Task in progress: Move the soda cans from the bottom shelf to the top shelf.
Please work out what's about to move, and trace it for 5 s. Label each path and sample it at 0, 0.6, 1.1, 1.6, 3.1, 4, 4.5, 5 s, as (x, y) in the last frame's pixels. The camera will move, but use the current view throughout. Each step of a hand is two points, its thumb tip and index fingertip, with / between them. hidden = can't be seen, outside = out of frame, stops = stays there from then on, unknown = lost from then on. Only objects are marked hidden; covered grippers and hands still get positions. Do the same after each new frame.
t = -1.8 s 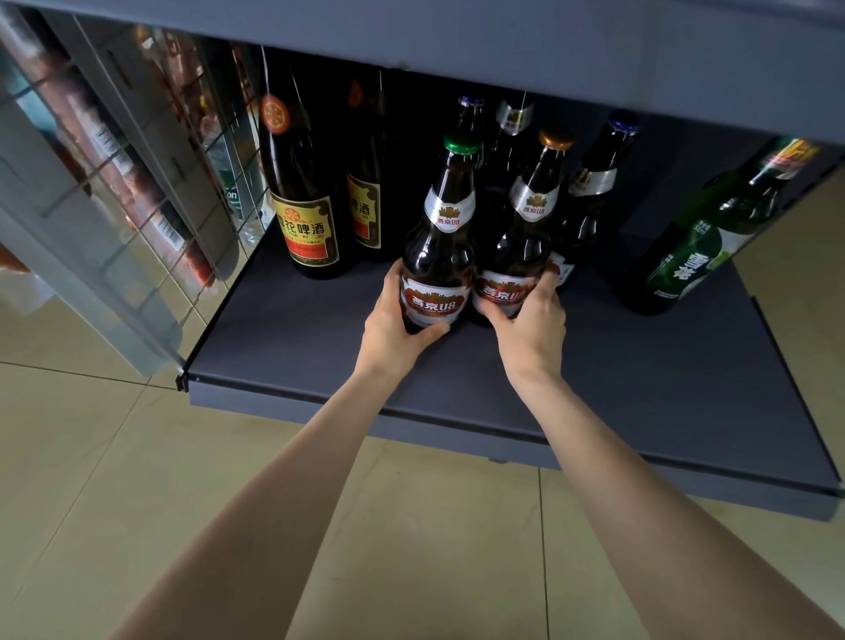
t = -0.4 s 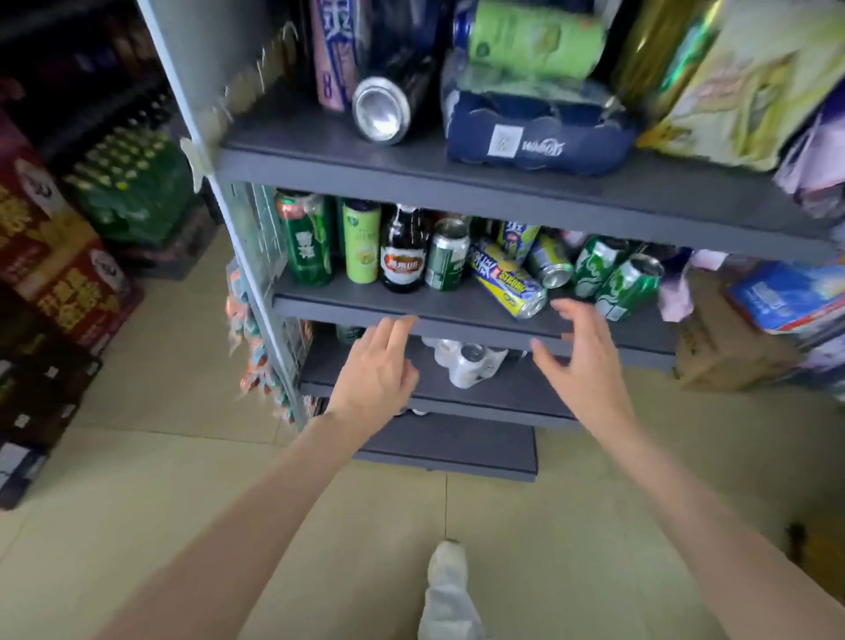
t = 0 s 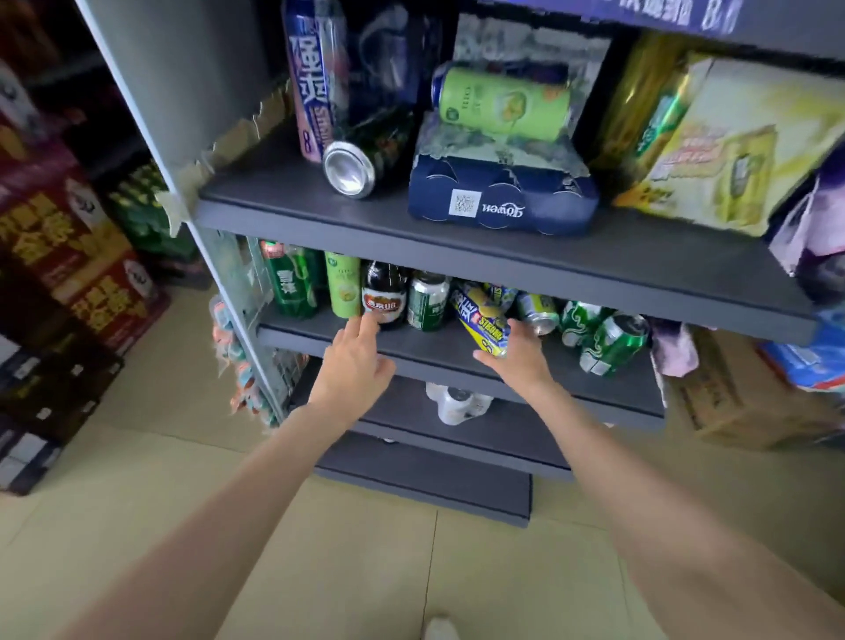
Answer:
blue and yellow Strong can: (481, 318) (469, 375) (414, 385) (418, 399) outside outside stops
green and blue Strong can: (536, 310) (536, 310) (529, 306) (528, 318) outside outside stops
left hand: (380, 357)/(377, 323) (472, 344)/(451, 356) (431, 351)/(398, 342) (436, 368)/(406, 355) unknown
right hand: (473, 350)/(506, 323) (473, 423)/(488, 397) (514, 328)/(537, 293) (513, 355)/(548, 319) outside outside outside outside

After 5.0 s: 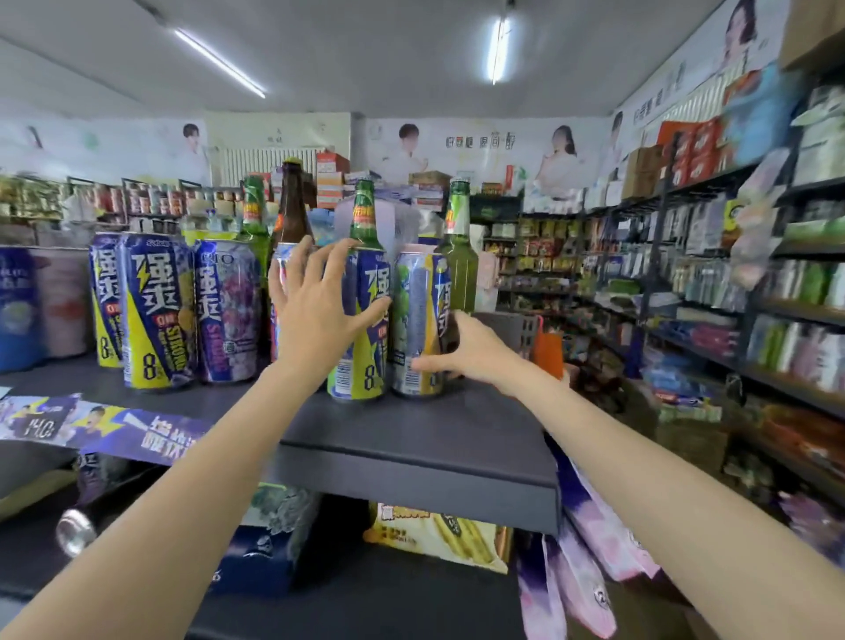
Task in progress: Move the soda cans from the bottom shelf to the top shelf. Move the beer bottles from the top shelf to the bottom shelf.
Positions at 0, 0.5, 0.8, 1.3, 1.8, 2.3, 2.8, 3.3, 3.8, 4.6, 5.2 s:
green glass beer bottle: (457, 274) (457, 274) (465, 287) (561, 309) outside outside outside outside outside outside outside
left hand: (385, 293)/(347, 239) (386, 293)/(349, 240) (382, 291)/(347, 239) (321, 344)/(305, 284) outside outside outside outside outside outside outside
right hand: (404, 360)/(441, 309) (439, 326)/(473, 293) (436, 329)/(471, 295) (514, 402)/(544, 308) outside outside outside outside outside outside outside

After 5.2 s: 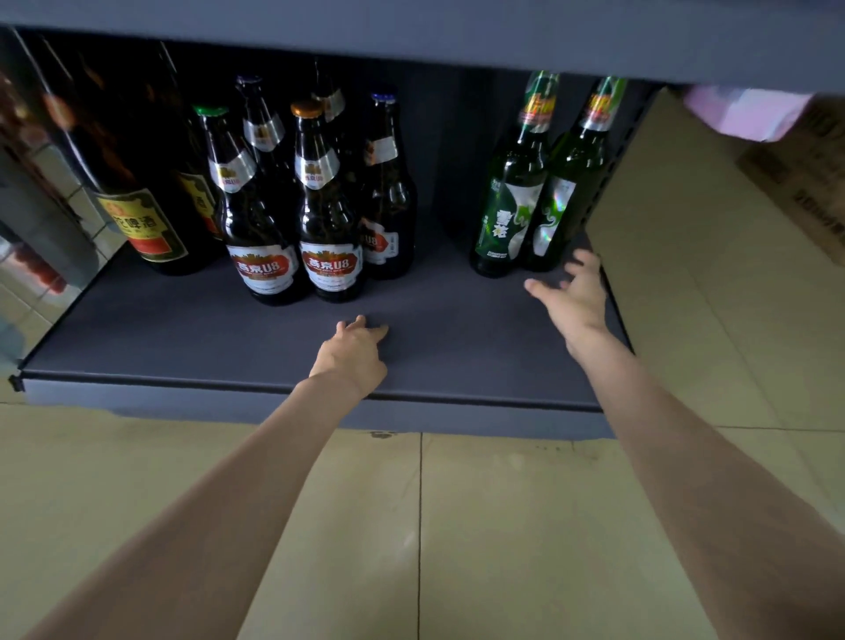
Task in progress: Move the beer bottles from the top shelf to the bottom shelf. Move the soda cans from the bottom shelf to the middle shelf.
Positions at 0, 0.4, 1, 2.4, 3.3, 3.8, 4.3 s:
left hand: (365, 353)/(379, 312) (327, 212)/(380, 173) outside unknown
right hand: (527, 280)/(575, 248) (695, 228)/(748, 124) outside unknown

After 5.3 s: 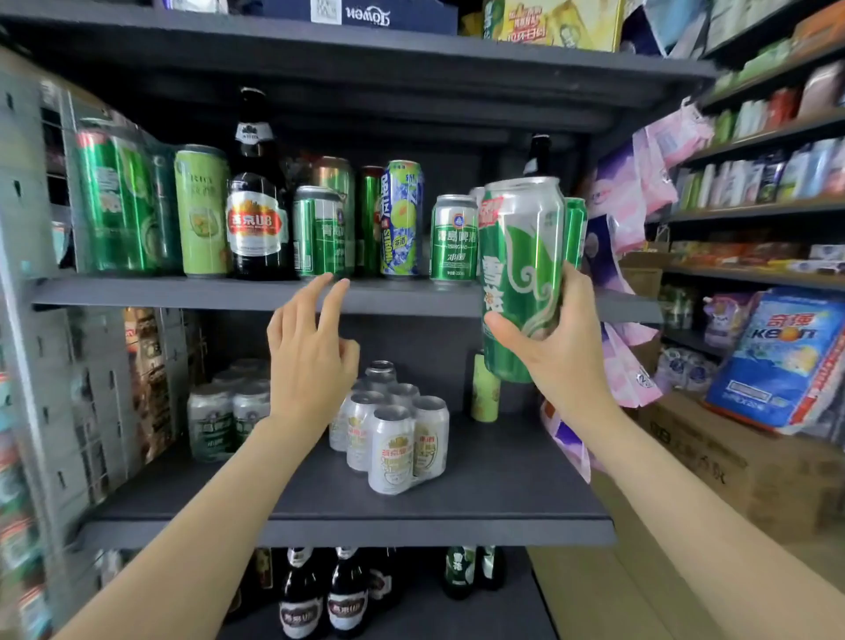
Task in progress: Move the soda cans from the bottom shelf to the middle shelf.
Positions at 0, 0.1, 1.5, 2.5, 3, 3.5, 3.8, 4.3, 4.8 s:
short green and silver Tsingtao can: (454, 239) (454, 239) (454, 226) (496, 435) (509, 405) (509, 405) (509, 405) (476, 391) (441, 386)
short green and silver Tsingtao can: (319, 232) (319, 232) (318, 220) (397, 386) (471, 447) (490, 450) (487, 447) (473, 441) (429, 426)
tall green Snow beer can: (520, 280) (499, 227) (392, 214) stops
six-pack of white beer cans: (391, 433) (391, 433) (391, 433) (391, 433) (391, 433) (391, 433) (395, 423) (365, 425) (327, 414)
left hand: (334, 340)/(337, 288) (325, 319)/(323, 265) (341, 229)/(320, 175) (432, 402)/(398, 357) (499, 453)/(474, 415) (489, 414)/(472, 396) (421, 438)/(447, 394) (382, 447)/(403, 399) (309, 448)/(351, 388)
right hand: (479, 316)/(532, 261) (458, 257)/(511, 216) (435, 249)/(463, 192) (485, 464)/(509, 408) (525, 454)/(530, 398) (480, 488)/(524, 427) (462, 475)/(498, 417) (452, 463)/(480, 415) (407, 447)/(444, 405)

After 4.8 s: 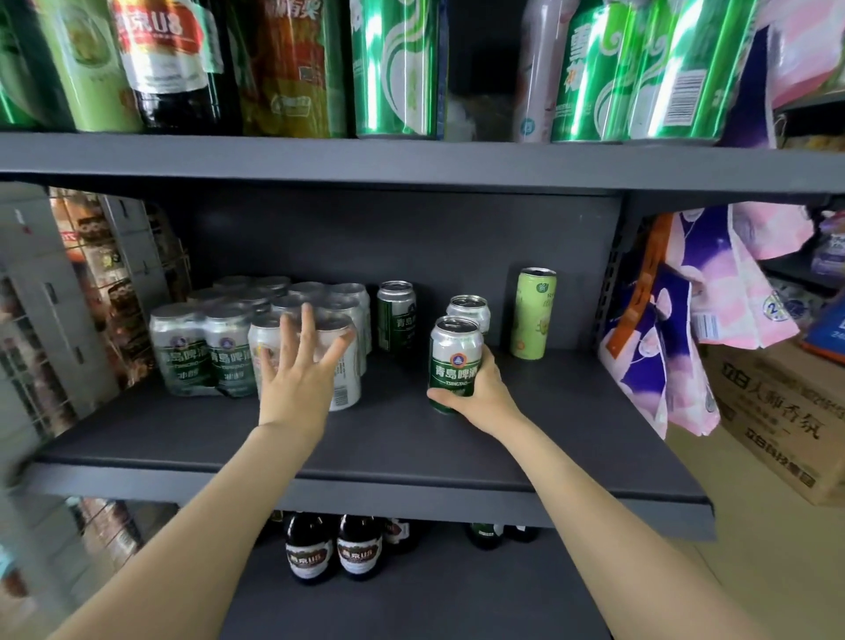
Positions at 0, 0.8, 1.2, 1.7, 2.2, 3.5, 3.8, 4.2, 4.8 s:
six-pack of white beer cans: (312, 346) (234, 361) stops
short green Snow beer can: (693, 69) (693, 69) (715, 29) (573, 386) (536, 379) (512, 384) stops
short green Snow beer can: (597, 71) (597, 71) (597, 71) (597, 71) (597, 71) (563, 388) (567, 419) (523, 386) (518, 379)
slim light green Rio can: (533, 313) (533, 313) (533, 313) (533, 313) (533, 313) (533, 313) (533, 313) (533, 313) (533, 293)
left hand: (296, 387)/(349, 313) (389, 190)/(407, 116) (400, 214)/(404, 139) (286, 430)/(283, 356) (345, 364)/(361, 313) (317, 238)/(333, 148) (318, 244)/(335, 148) (330, 239)/(333, 130) (315, 216)/(325, 128)
right hand: (423, 390)/(475, 338) (681, 61)/outside (658, 39)/(734, 18) (541, 416)/(588, 355) (529, 394)/(557, 374) (513, 425)/(571, 315) (534, 439)/(578, 362) (498, 406)/(528, 327) (527, 319)/(540, 268)

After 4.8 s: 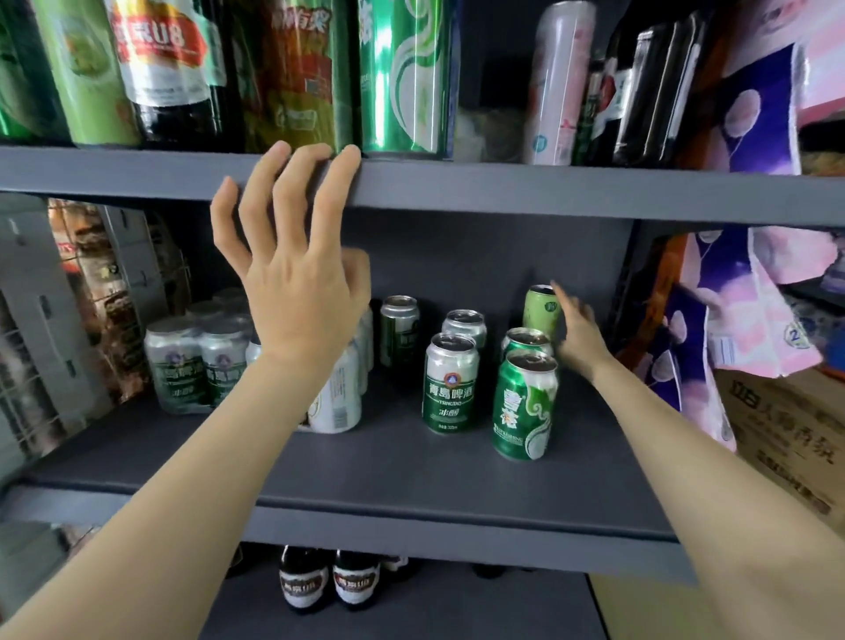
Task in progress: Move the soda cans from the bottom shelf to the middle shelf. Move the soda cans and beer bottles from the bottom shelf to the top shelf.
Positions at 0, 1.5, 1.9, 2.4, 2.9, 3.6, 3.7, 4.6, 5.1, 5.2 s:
slim light green Rio can: (541, 311) (544, 132) hidden hidden hidden outside outside stops
left hand: (318, 235)/(331, 145) (314, 227)/(337, 161) outside unknown
right hand: (534, 337)/(549, 285) (470, 103)/outside unknown

